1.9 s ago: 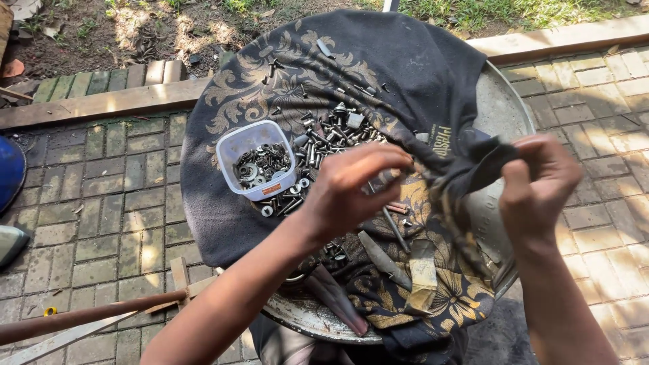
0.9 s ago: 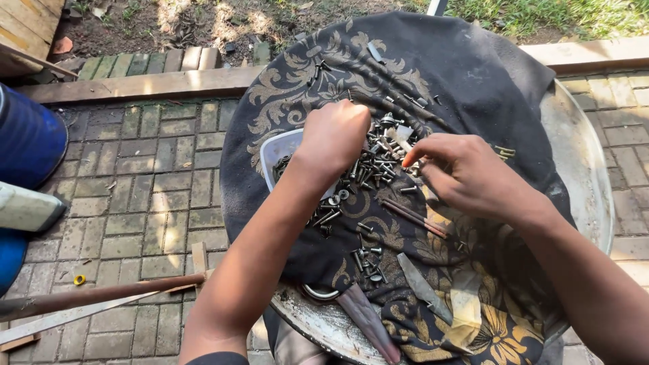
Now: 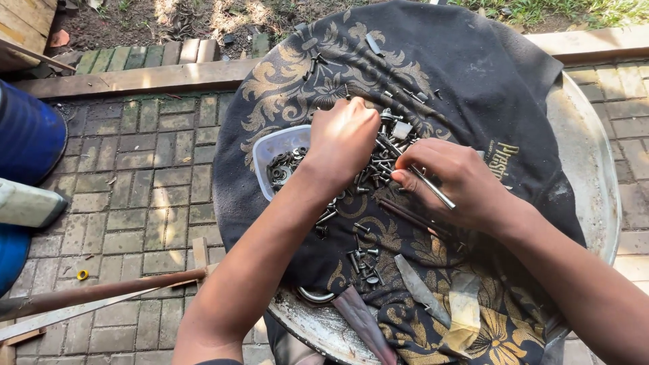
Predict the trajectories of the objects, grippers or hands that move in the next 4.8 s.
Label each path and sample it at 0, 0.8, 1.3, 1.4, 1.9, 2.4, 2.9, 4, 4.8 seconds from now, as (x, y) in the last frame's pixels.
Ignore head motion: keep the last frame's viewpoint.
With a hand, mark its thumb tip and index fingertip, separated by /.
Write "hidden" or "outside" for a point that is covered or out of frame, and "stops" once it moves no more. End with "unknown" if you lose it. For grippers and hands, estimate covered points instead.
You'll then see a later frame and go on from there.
slim metal craft knife: (422, 177) (489, 177) (497, 178) (500, 179) (504, 173) (498, 191) (462, 234) (470, 238) (471, 252)
small metal bolt: hidden (427, 185) (441, 192) (442, 192) (444, 195) (396, 209) (405, 220) stops
left hand: (361, 132)/(360, 132) (434, 182)/(426, 178) (436, 188)/(433, 185) (434, 186)/(435, 187) (431, 181)/(436, 187) (401, 217)/(397, 207) (394, 225)/(393, 216) (392, 229)/(394, 221) (397, 231)/(396, 222)
right hand: (394, 173)/(400, 175) (441, 191)/(444, 192) (446, 194)/(451, 194) (447, 196)/(452, 195) (450, 196)/(452, 189) (444, 165)/(431, 151) (418, 225)/(420, 221) (426, 223)/(428, 219) (428, 231)/(434, 231)

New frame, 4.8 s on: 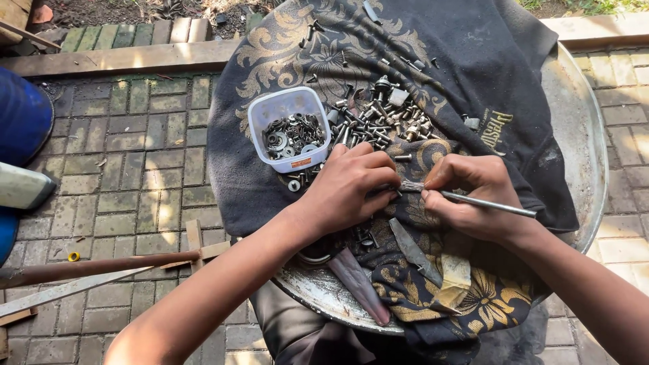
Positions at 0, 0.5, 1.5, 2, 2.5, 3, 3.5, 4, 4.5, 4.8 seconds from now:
slim metal craft knife: (467, 200) (462, 197) (446, 215) (450, 214) (449, 210) (451, 198) (457, 191) (469, 182) (464, 189) (454, 205)
right hand: (424, 194)/(430, 193) (424, 190)/(426, 189) (406, 200)/(420, 205) (405, 202)/(421, 206) (409, 197)/(423, 203) (407, 190)/(419, 196) (411, 186)/(422, 191) (421, 191)/(433, 188) (440, 189)/(456, 195) (434, 203)/(456, 207)

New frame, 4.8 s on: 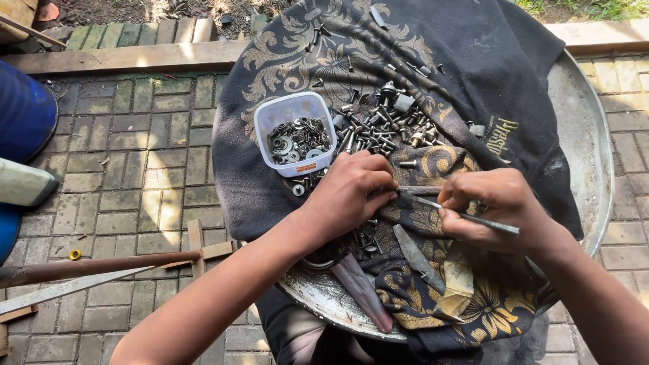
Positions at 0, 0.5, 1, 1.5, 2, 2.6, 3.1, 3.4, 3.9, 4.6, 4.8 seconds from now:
right hand: (439, 210)/(461, 215) (438, 210)/(452, 214) (439, 210)/(456, 215) (441, 207)/(460, 215) (438, 207)/(446, 212) (441, 202)/(457, 209) (435, 210)/(450, 214) (441, 206)/(454, 214) (438, 197)/(455, 205) (435, 210)/(449, 215) (437, 207)/(451, 211)

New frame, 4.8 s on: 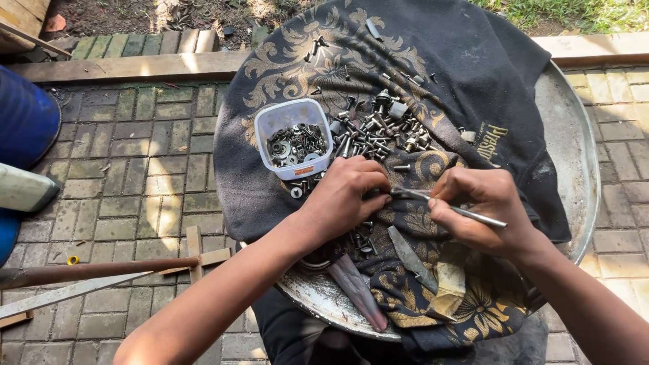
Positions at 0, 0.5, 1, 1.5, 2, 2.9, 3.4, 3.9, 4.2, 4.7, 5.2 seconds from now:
slim metal craft knife: (450, 207) (448, 211) (450, 207) (452, 208) (453, 208) (441, 221) (442, 222) (443, 228) (445, 223) (451, 217) (449, 214)
right hand: (428, 207)/(441, 212) (428, 204)/(440, 215) (434, 201)/(445, 212) (433, 200)/(445, 213) (435, 198)/(445, 211) (420, 213)/(439, 224) (423, 213)/(445, 225) (426, 220)/(444, 230) (426, 215)/(449, 225) (428, 212)/(449, 221) (425, 206)/(448, 218)

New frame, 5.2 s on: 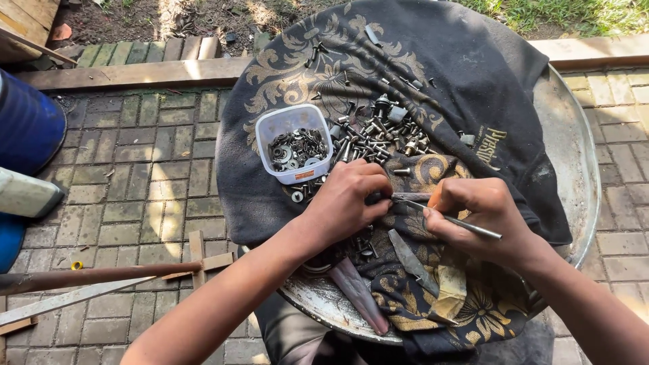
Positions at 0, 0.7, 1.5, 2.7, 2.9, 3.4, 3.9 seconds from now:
slim metal craft knife: (448, 217) (447, 218) (450, 221) (434, 210) (441, 201) (442, 196) (441, 213)
right hand: (425, 208)/(447, 221) (425, 213)/(443, 220) (421, 219)/(446, 226) (408, 198)/(432, 208) (414, 181)/(450, 202) (410, 192)/(439, 198) (413, 203)/(450, 210)

